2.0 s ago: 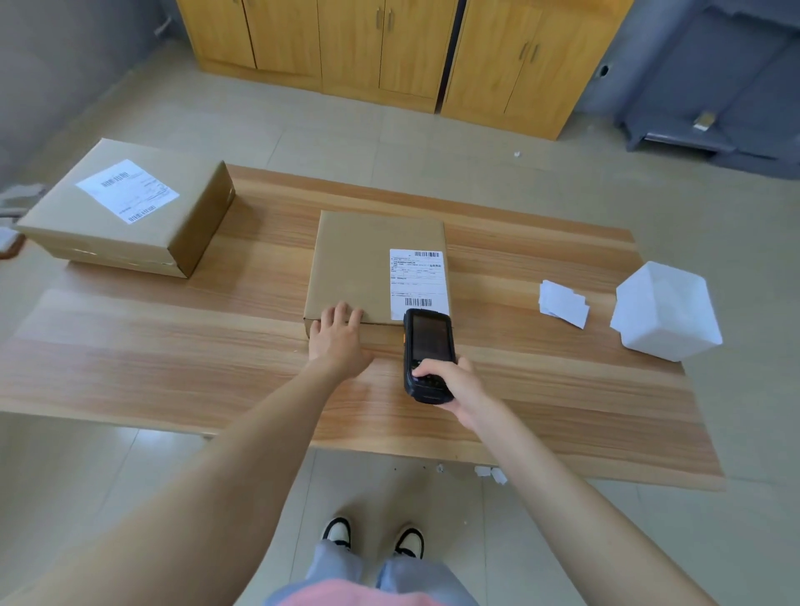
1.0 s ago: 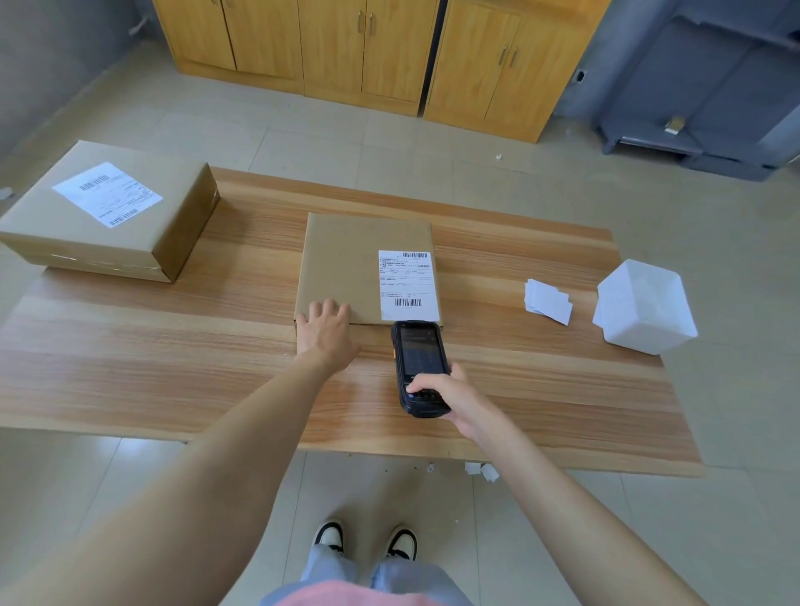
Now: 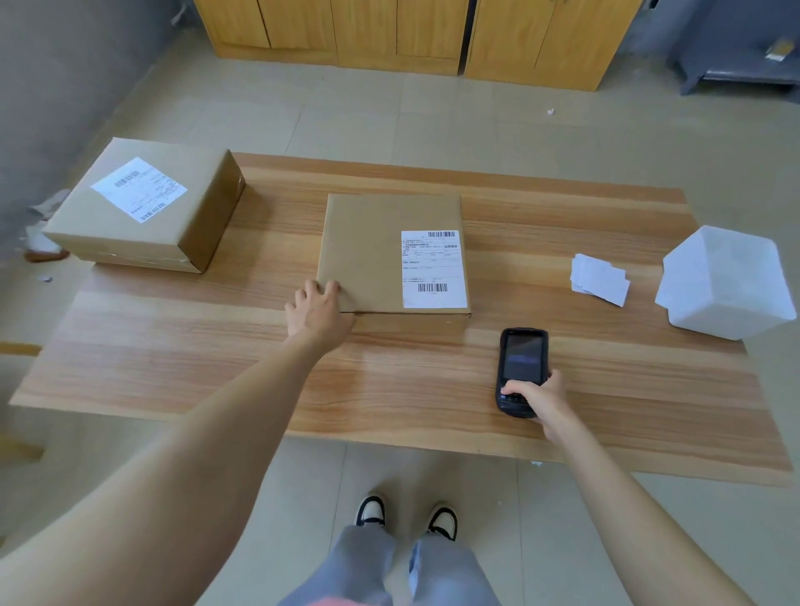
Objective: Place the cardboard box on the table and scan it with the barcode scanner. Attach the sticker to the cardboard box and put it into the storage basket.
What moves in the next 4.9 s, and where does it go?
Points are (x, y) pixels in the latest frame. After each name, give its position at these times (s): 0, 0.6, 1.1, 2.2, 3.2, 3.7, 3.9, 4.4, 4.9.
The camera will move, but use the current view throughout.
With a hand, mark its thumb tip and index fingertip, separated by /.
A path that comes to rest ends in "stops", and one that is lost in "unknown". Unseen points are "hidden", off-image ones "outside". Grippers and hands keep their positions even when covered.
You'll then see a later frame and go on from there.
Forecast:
folded sticker backing sheet: hidden hidden hidden hidden (609, 279) (629, 246) (642, 222) (627, 213) (632, 200)
left hand: (349, 312)/(334, 288) (348, 313)/(333, 289) (376, 284)/(365, 260) (583, 257)/(562, 241) (551, 280)/(535, 279) (582, 245)/(564, 232) (614, 229)/(601, 198) (635, 236)/(614, 177) (634, 225)/(618, 156)
right hand: (501, 392)/(528, 375) (502, 409)/(537, 381) (528, 351)/(556, 332) (649, 278)/(653, 264) (607, 291)/(614, 296) (667, 240)/(656, 251) (676, 223)/(664, 228) (642, 234)/(648, 241) (642, 219)/(671, 220)

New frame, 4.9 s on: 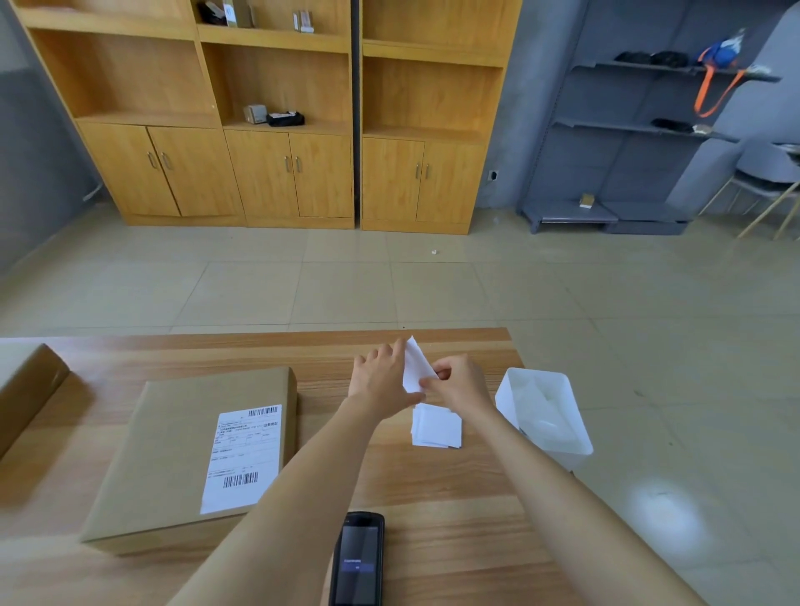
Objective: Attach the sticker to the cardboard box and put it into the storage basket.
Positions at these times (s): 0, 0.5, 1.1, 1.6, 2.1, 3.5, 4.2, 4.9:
left hand: (423, 389)/(399, 330) (429, 386)/(396, 330) (419, 395)/(404, 347) (424, 391)/(399, 352) (427, 390)/(399, 353) (432, 399)/(404, 351) (428, 397)/(396, 357) (387, 370)/(397, 364)
right hand: (425, 385)/(441, 387) (421, 383)/(436, 385) (421, 379)/(425, 386) (423, 378)/(432, 393) (423, 376)/(437, 393) (417, 383)/(428, 395) (411, 379)/(421, 390) (430, 365)/(421, 365)

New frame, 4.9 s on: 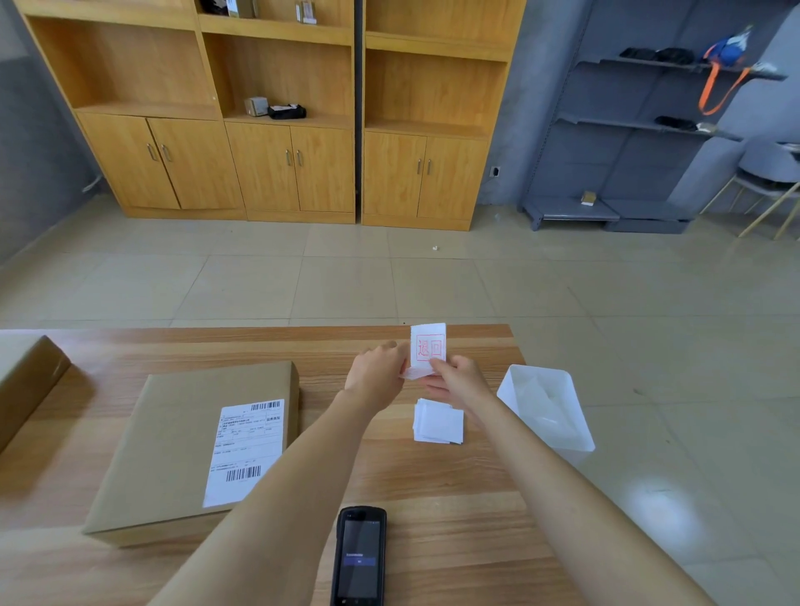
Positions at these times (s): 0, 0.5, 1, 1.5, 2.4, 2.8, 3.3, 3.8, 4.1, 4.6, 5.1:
white sticker with red characters: (429, 344) (429, 345) (429, 316) (432, 290) (433, 289) (432, 292) (438, 290) (433, 290) (432, 291) (440, 301) (448, 311)
folded sticker backing sheet: (426, 359) (425, 371) (433, 357) (439, 335) (437, 331) (434, 332) (437, 334) (437, 336) (437, 336) (439, 352) (435, 355)
left hand: (391, 365)/(401, 359) (398, 361)/(411, 347) (428, 336)/(431, 316) (431, 321)/(430, 305) (426, 315)/(425, 298) (424, 318)/(423, 303) (428, 309)/(428, 306) (431, 310)/(428, 309) (429, 311)/(427, 310) (435, 313)/(433, 317) (438, 318)/(431, 327)
right hand: (434, 360)/(424, 361) (434, 365)/(437, 372) (438, 335)/(432, 339) (444, 311)/(437, 313) (439, 315)/(427, 317) (442, 320)/(427, 319) (448, 319)/(433, 315) (448, 319)/(435, 318) (449, 319)/(435, 319) (449, 326)/(433, 320) (442, 328)/(436, 332)

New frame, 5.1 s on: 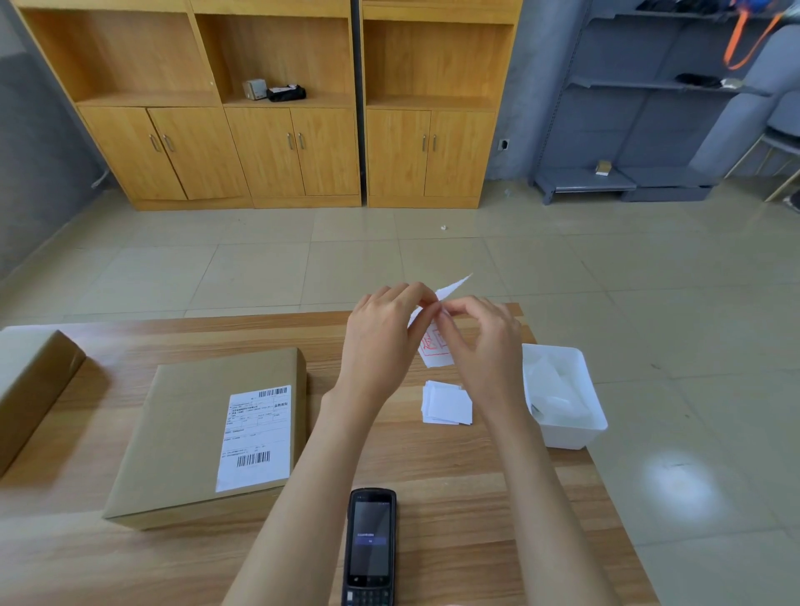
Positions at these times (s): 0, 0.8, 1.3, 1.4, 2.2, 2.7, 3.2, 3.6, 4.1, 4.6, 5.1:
white sticker with red characters: (446, 291) (438, 293) (429, 291) (426, 290) (397, 285) (385, 287) (373, 286) (370, 285) (391, 305) (397, 315) (405, 313)
folded sticker backing sheet: (435, 337) (444, 325) (448, 319) (449, 319) (452, 313) (456, 314) (462, 317) (478, 330) (462, 392) (460, 413) (460, 416)
left hand: (435, 299)/(430, 308) (417, 292)/(413, 300) (395, 283)/(390, 295) (390, 283)/(388, 294) (359, 281)/(358, 291) (342, 283)/(343, 291) (326, 284)/(330, 292) (341, 293)/(344, 302) (364, 311)/(364, 318) (375, 320)/(375, 328) (384, 315)/(382, 323)
right hand: (441, 309)/(435, 314) (454, 307)/(454, 310) (464, 304)/(463, 305) (466, 303)/(465, 305) (476, 305)/(476, 308) (482, 309)/(481, 311) (491, 310)/(488, 315) (496, 327)/(494, 331) (476, 383)/(472, 387) (472, 399)/(469, 406) (456, 380)/(459, 376)

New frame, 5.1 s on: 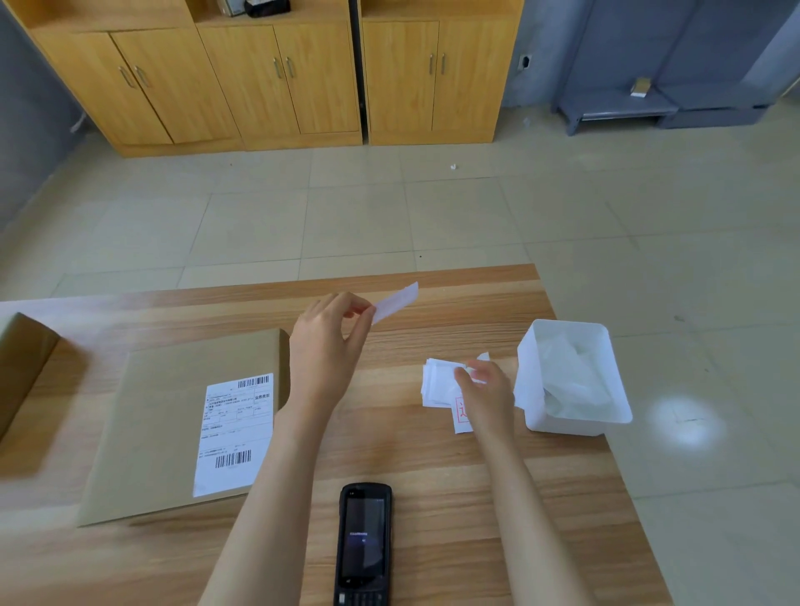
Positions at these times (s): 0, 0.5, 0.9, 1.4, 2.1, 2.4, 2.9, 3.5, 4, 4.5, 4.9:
white sticker with red characters: (395, 302) (406, 313) (354, 340) (234, 387) (143, 459) (152, 472) (157, 474) (169, 462) (165, 472) (172, 471) (172, 471)
left hand: (368, 307)/(367, 316) (404, 344)/(400, 349) (353, 380)/(327, 367) (190, 393)/(194, 398) (108, 466)/(107, 476) (117, 476)/(119, 481) (123, 477)/(122, 480) (133, 491)/(157, 453) (117, 507)/(153, 459) (123, 495)/(137, 453) (111, 469)/(92, 448)
right hand: (459, 370)/(462, 364) (431, 323)/(425, 316) (386, 346)/(381, 343) (272, 381)/(273, 376) (178, 449)/(183, 443) (186, 463)/(188, 459) (183, 459)/(193, 452) (165, 517)/(158, 456) (191, 495)/(197, 459) (183, 482)/(206, 452) (241, 447)/(276, 412)

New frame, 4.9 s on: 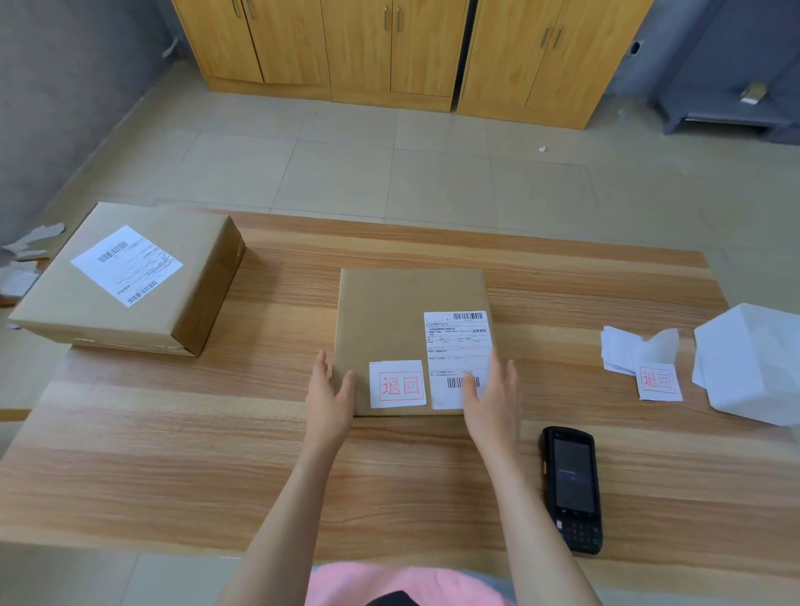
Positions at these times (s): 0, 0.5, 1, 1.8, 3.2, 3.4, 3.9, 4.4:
flat cardboard box with shipping label: (415, 340) (416, 339) (413, 321) (173, 504) outside outside outside outside
white sticker with red characters: (398, 384) (398, 385) (394, 373) (211, 563) outside outside outside outside
left hand: (352, 371)/(323, 351) (351, 357)/(333, 344) (339, 347)/(320, 331) outside outside outside outside outside
right hand: (470, 372)/(496, 347) (469, 364)/(505, 348) (469, 346)/(506, 325) (280, 441)/(301, 373) outside outside outside outside

